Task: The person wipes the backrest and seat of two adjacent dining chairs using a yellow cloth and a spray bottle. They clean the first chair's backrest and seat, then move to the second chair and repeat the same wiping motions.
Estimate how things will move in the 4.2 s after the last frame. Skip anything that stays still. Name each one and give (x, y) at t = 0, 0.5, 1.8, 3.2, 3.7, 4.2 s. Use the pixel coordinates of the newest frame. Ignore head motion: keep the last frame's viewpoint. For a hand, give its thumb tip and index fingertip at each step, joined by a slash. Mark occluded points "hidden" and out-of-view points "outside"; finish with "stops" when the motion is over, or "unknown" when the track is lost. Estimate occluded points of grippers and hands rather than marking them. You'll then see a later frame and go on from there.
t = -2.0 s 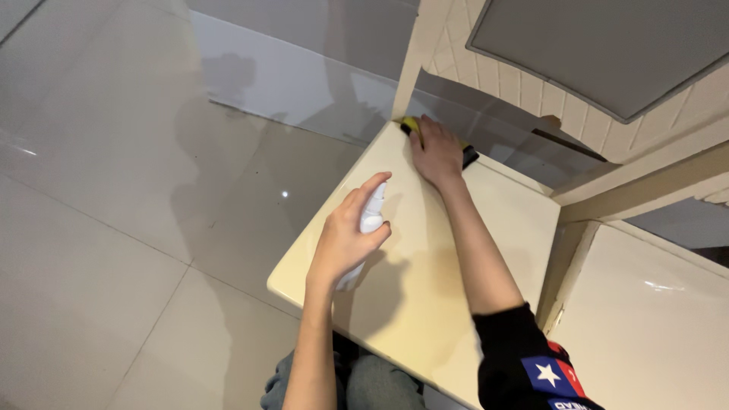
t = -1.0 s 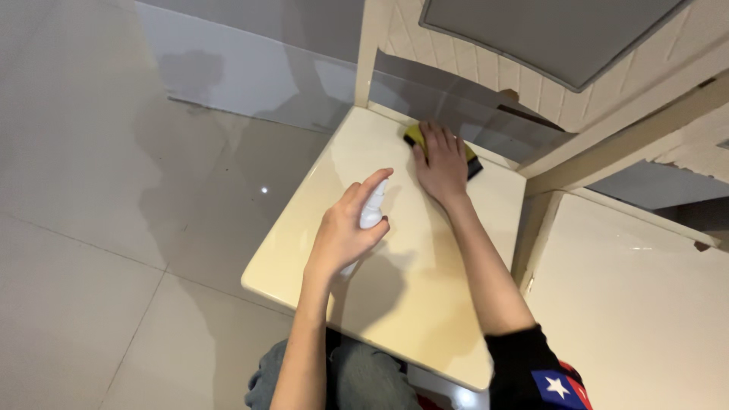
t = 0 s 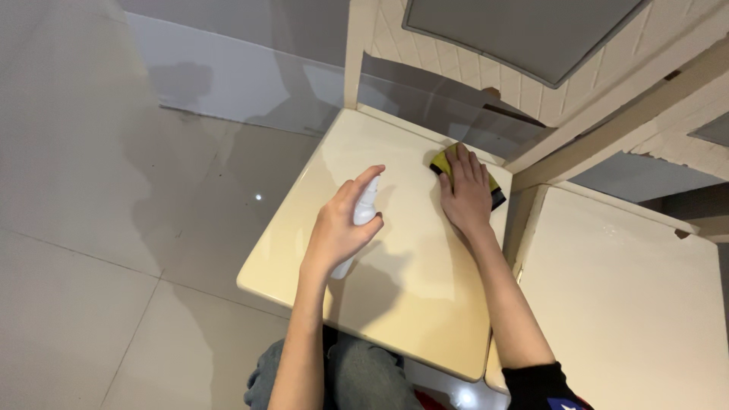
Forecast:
white spray bottle: (358, 224) (357, 225) (352, 227) (331, 221) stops
yellow cloth with dark edge: (466, 177) (482, 172) (475, 157) (427, 133) (399, 149) (394, 126)
left hand: (378, 219)/(380, 166) (378, 218)/(377, 166) (374, 217)/(370, 165) (349, 213)/(346, 160) stops
right hand: (444, 174)/(452, 150) (462, 162)/(475, 142) (456, 145)/(461, 132) (404, 127)/(407, 111) (376, 155)/(378, 129) (371, 129)/(372, 106)

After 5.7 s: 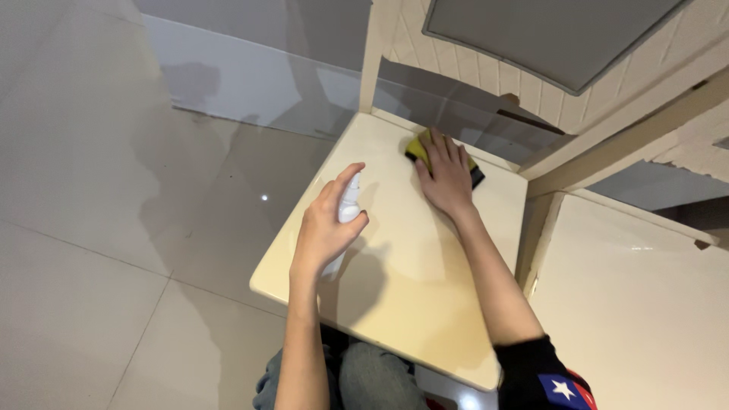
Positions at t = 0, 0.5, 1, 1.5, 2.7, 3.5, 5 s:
white spray bottle: (344, 222) (345, 225) (348, 225) (349, 227) (364, 231) (428, 250) (573, 323)
yellow cloth with dark edge: (442, 161) (475, 159) (492, 180) (502, 196) (480, 216) (484, 235) (664, 319)
left hand: (361, 218)/(359, 165) (364, 218)/(362, 167) (368, 217)/(367, 166) (368, 217)/(368, 166) (385, 222)/(385, 169) (452, 243)/(456, 189) (600, 323)/(626, 280)
right hand: (418, 163)/(424, 136) (452, 150)/(461, 134) (468, 177)/(477, 153) (482, 197)/(492, 171) (458, 213)/(465, 187) (460, 237)/(464, 212) (650, 300)/(671, 284)

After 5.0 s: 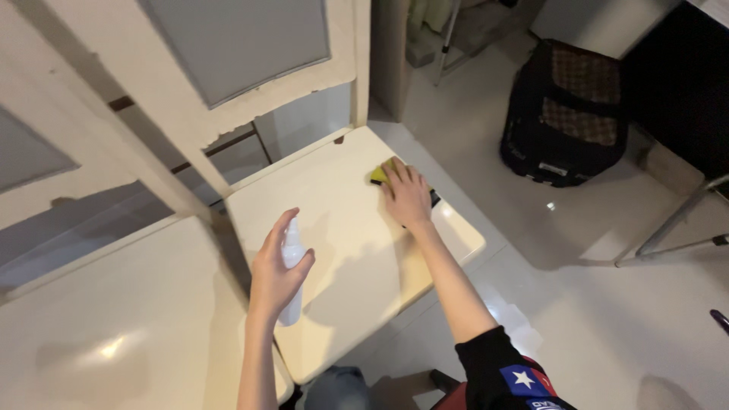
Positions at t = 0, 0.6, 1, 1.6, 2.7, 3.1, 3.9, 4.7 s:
white spray bottle: (290, 271) (321, 251) (330, 242) (332, 240) (329, 246) (328, 254) (326, 257) (333, 262)
yellow cloth with dark edge: (402, 188) (404, 166) (398, 154) (396, 152) (401, 162) (404, 164) (414, 167) (428, 206)
left hand: (311, 252)/(293, 210) (344, 237)/(333, 192) (352, 231)/(343, 186) (352, 227)/(344, 183) (350, 235)/(341, 189) (350, 240)/(341, 195) (348, 243)/(336, 199) (354, 249)/(347, 203)
right hand: (384, 185)/(385, 163) (389, 158)/(393, 138) (382, 151)/(387, 131) (380, 145)/(385, 125) (382, 162)/(387, 140) (387, 160)/(390, 140) (398, 162)/(402, 142) (410, 203)/(413, 182)

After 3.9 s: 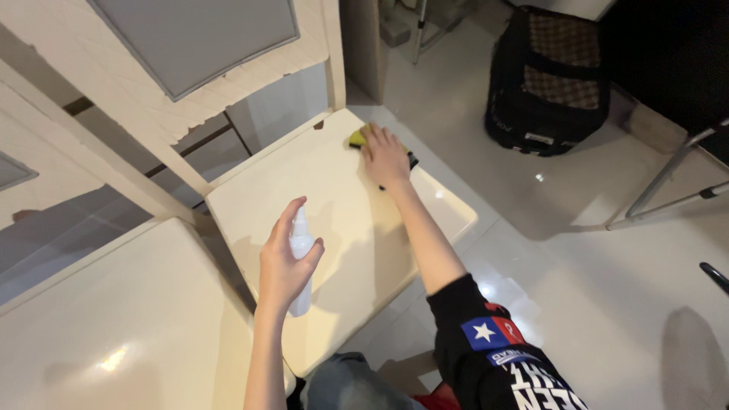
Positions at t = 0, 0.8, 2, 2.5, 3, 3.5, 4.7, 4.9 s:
white spray bottle: (300, 261) (308, 264) (312, 250) (313, 259) (315, 261) (317, 262) (342, 263) (345, 262)
yellow cloth with dark edge: (382, 151) (402, 189) (400, 188) (385, 165) (394, 189) (392, 168) (435, 192) (432, 193)
left hand: (320, 242)/(300, 199) (328, 247)/(312, 202) (332, 231)/(308, 186) (332, 240)/(310, 196) (335, 244)/(315, 199) (335, 244)/(315, 201) (360, 248)/(345, 204) (364, 248)/(351, 204)
right hand: (364, 149)/(365, 129) (383, 190)/(382, 167) (381, 190)/(381, 167) (367, 162)/(368, 141) (374, 193)/(373, 169) (374, 168)/(377, 145) (417, 185)/(420, 164) (414, 193)/(416, 169)

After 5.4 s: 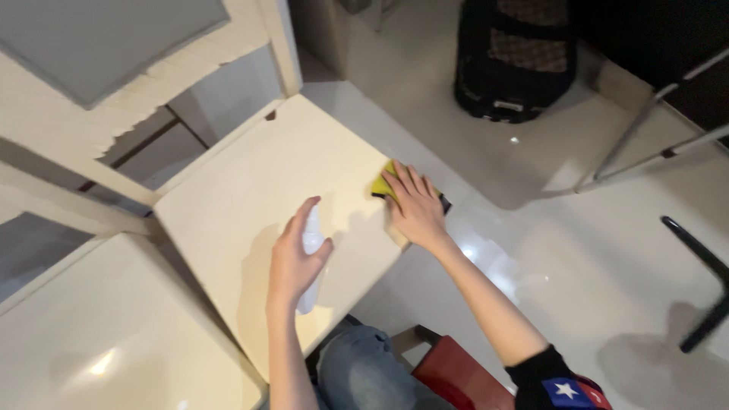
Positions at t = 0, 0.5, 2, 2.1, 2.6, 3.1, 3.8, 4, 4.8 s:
white spray bottle: (310, 259) (305, 258) (268, 247) (266, 247) (238, 237) (84, 143) outside outside outside
yellow cloth with dark edge: (408, 192) (402, 195) (332, 143) (332, 142) (332, 146) (327, 140) (178, 7) outside outside
left hand: (329, 241)/(315, 196) (324, 241)/(307, 196) (284, 226)/(254, 188) (282, 225)/(252, 188) (251, 210)/(206, 174) (98, 109)/outside outside outside outside
right hand: (388, 199)/(387, 171) (383, 205)/(383, 175) (315, 147)/(312, 123) (315, 146)/(313, 122) (314, 147)/(312, 124) (310, 143)/(307, 120) (165, 22)/outside outside outside

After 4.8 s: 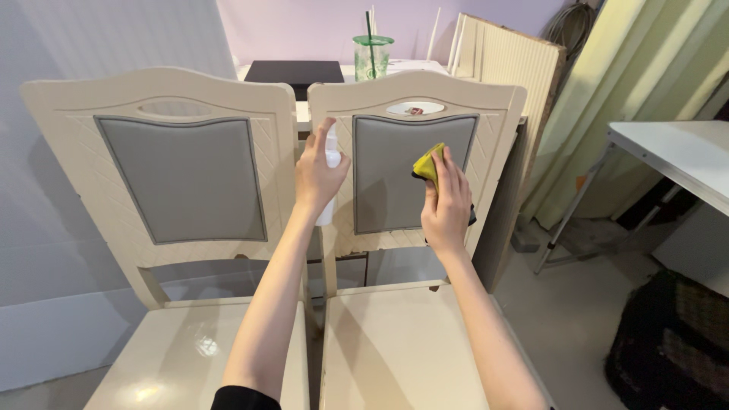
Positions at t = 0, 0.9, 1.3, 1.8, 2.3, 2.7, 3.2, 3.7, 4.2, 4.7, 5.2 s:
white spray bottle: (329, 174) (304, 272) (295, 281) (293, 281) (291, 314) (304, 312) (302, 331) (308, 334) stops
yellow cloth with dark edge: (441, 180) (371, 117) (354, 144) (352, 100) (347, 134) (341, 99) (344, 131) (342, 154) (346, 115) (368, 96) (381, 114)
left hand: (342, 156)/(331, 119) (320, 251)/(301, 211) (314, 264)/(298, 225) (314, 265)/(302, 227) (309, 290)/(291, 256) (323, 291)/(305, 255) (317, 307)/(297, 274) (323, 308)/(303, 276) stops
right hand: (428, 183)/(436, 154) (365, 125)/(351, 88) (337, 164)/(334, 131) (337, 119)/(331, 82) (332, 146)/(329, 112) (326, 115)/(325, 79) (329, 143)/(326, 110) (327, 166)/(324, 133) (331, 126)/(336, 91) (351, 109)/(356, 73) (364, 120)/(373, 88)

